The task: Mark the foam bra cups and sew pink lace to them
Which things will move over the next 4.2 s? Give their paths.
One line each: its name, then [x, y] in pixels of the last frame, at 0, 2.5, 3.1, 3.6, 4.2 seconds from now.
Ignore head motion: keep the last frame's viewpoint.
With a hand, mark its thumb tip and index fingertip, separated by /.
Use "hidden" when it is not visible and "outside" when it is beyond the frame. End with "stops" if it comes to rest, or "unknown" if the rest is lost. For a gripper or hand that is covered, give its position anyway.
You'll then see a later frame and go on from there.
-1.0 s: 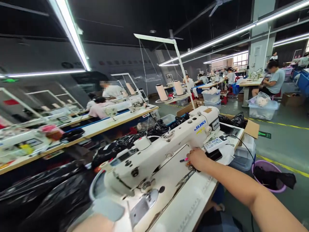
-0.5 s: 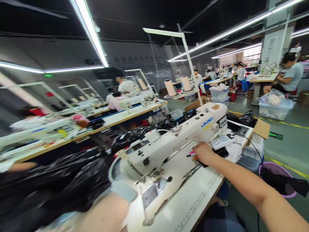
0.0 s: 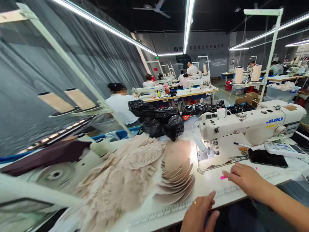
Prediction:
left hand: [217, 216]/[217, 196] outside [172, 224]/[172, 216] [154, 206]/[162, 206] [166, 198]/[175, 187]
right hand: [233, 175]/[224, 175] [212, 197]/[205, 189] [187, 214]/[180, 217] [200, 181]/[195, 187] [196, 181]/[192, 185]

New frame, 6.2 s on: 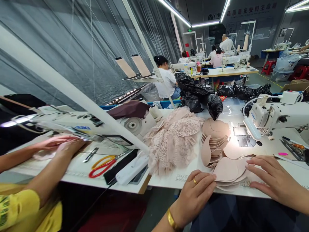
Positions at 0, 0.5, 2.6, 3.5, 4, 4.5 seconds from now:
thick stack of beige foam bra cups: [232, 171] [260, 175] hidden hidden hidden hidden
small stack of beige foam bra cups: hidden [217, 195] [178, 170] hidden hidden [186, 163]
left hand: [210, 186]/[218, 186] [198, 198]/[204, 199] [207, 166]/[210, 151] [204, 162]/[203, 154] [205, 160]/[203, 161] [200, 148]/[201, 149]
right hand: [251, 178]/[245, 168] [272, 169]/[267, 168] unknown

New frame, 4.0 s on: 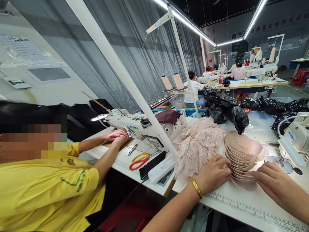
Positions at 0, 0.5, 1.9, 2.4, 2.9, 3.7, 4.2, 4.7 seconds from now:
thick stack of beige foam bra cups: hidden hidden [305, 201] [297, 199] [287, 199] [295, 198] outside outside
small stack of beige foam bra cups: hidden [213, 175] [213, 175] [217, 167] [213, 168] stops
left hand: [230, 176]/[227, 176] [223, 161]/[225, 162] [268, 182]/[275, 181] [219, 172]/[219, 162] [256, 178]/[252, 181] [218, 182]/[212, 174] unknown
right hand: [258, 180]/[249, 177] [256, 170]/[255, 175] outside [299, 207]/[292, 183] [281, 184]/[270, 171] outside/[299, 181] outside/[283, 210] unknown

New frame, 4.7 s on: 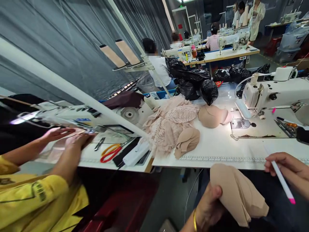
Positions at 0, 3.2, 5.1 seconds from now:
thick stack of beige foam bra cups: [237, 193] [253, 212] [257, 210]
left hand: [219, 189]/[234, 175] [239, 204]/[238, 173] [240, 186]/[252, 180]

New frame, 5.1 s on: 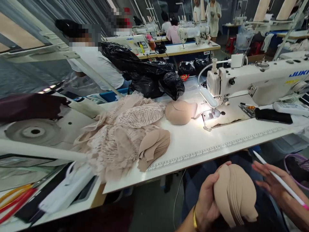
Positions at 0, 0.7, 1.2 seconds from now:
white marking pen with pink end: [280, 180] [274, 194] [258, 189]
thick stack of beige foam bra cups: [235, 193] [246, 209] [243, 211]
left hand: [217, 177]/[228, 167] [235, 197]/[236, 179] [228, 191]/[232, 182]
right hand: [285, 192]/[267, 169] [258, 195]/[254, 192] [253, 197]/[241, 177]

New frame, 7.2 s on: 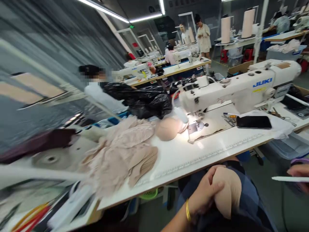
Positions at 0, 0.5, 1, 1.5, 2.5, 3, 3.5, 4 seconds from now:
white marking pen with pink end: hidden [211, 190] [208, 151] [211, 148] [219, 152] [212, 154] [213, 154] [216, 153]
thick stack of beige foam bra cups: [227, 191] [196, 224] [192, 173] [196, 169] [186, 187] [187, 186] [188, 184] [188, 184]
left hand: [222, 186]/[225, 170] [183, 214]/[194, 189] [175, 156]/[187, 150] [182, 158]/[192, 150] [173, 204]/[182, 168] [176, 201]/[185, 168] stops

